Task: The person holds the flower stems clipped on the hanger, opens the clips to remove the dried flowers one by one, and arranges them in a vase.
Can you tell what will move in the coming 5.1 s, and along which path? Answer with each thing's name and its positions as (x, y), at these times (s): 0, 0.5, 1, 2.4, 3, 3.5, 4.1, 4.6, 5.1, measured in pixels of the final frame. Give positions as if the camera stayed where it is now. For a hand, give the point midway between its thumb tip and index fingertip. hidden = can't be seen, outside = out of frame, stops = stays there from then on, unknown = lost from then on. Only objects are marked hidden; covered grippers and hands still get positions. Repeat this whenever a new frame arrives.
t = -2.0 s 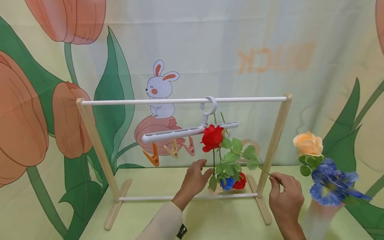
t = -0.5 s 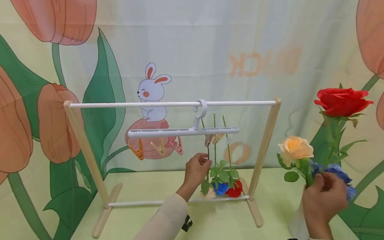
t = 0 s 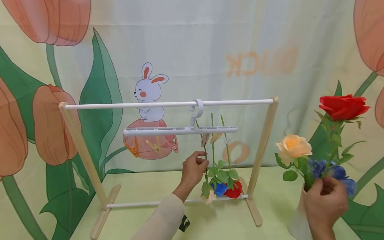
large red rose: (341, 120) (318, 153) (313, 155) stops
small peach rose: (208, 189) (209, 190) (208, 192) (209, 199) (206, 202) (205, 203) (206, 205) (206, 207) (198, 208)
left hand: (207, 154) (208, 155) (207, 155) (208, 159) (207, 160) (206, 161) (206, 163) (205, 167) (202, 172)
right hand: (312, 174) (320, 174) (291, 169) (213, 141) (205, 137) stops

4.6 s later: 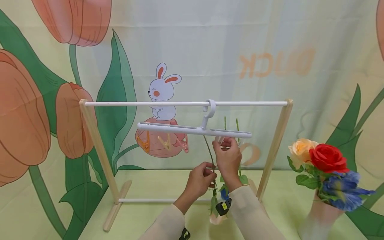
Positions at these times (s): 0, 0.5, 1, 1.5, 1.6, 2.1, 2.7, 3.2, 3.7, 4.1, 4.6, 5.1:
small peach rose: (215, 207) (207, 207) (203, 208) (202, 180) (200, 180) (172, 177) (172, 173) (178, 163) (195, 153) (221, 142) (263, 141) (292, 137)
left hand: (215, 167) (212, 172) (211, 176) (208, 171) (208, 170) (203, 167) (207, 169) (211, 169) (218, 175) (217, 168) (223, 162) (226, 160)
right hand: (216, 139) (217, 139) (220, 141) (227, 146) (227, 148) (215, 162) (212, 171) (216, 168) (229, 168) (249, 168) (284, 172) (309, 170)

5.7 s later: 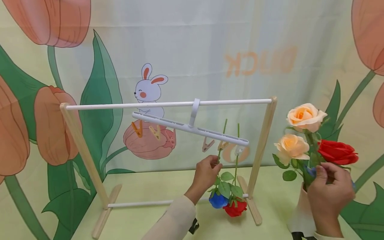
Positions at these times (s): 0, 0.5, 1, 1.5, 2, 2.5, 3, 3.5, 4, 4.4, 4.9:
small peach rose: (308, 123) (321, 139) (333, 193) (340, 191) (348, 189) (319, 185) (310, 181) stops
blue rose: (219, 191) (221, 194) (222, 196) (222, 194) (220, 195) (219, 197) (222, 198) (223, 200) (224, 202) (220, 202) (217, 201)
right hand: (311, 159) (311, 175) (313, 180) unknown

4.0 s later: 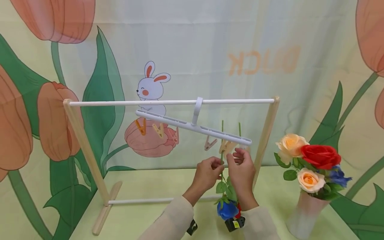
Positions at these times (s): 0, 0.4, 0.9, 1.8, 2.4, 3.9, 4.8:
blue rose: (227, 200) (223, 199) (221, 199) (217, 201) (206, 203) (189, 206) (165, 189)
left hand: (222, 162) (221, 161) (220, 162) (216, 163) (210, 168) (202, 176) (201, 173)
right hand: (230, 148) (224, 142) (223, 141) (222, 142) (222, 141) (231, 146) (210, 172)

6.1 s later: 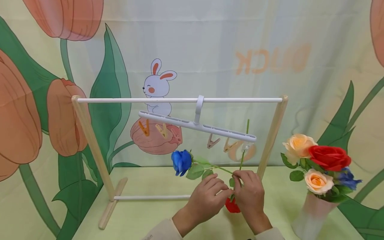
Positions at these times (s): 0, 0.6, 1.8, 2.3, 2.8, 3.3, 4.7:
blue rose: (191, 164) (229, 144) (323, 130) (319, 146) (317, 161) (304, 174) (302, 172)
small red rose: (232, 203) (232, 203) (235, 195) (234, 194) (235, 195) (237, 198) (239, 207)
left hand: (227, 187) (229, 169) (238, 161) (238, 162) (241, 163) (240, 163) (240, 166)
right hand: (231, 170) (258, 166) (314, 161) (314, 165) (311, 176) (305, 185) (253, 149)

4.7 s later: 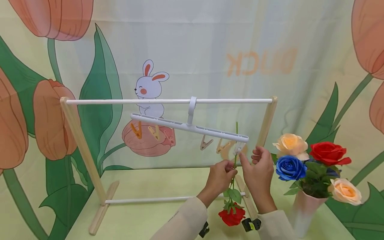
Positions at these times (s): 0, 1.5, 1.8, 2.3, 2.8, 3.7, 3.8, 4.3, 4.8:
small red rose: (232, 205) (230, 209) (228, 211) (218, 211) (206, 211) (174, 194) (174, 193) (178, 182) (200, 161)
left hand: (233, 165) (232, 166) (231, 168) (229, 171) (224, 172) (213, 177) (213, 179) (214, 179) (226, 184)
right hand: (245, 148) (236, 142) (237, 140) (239, 137) (238, 142) (223, 171) (221, 175) (220, 181) (234, 176)

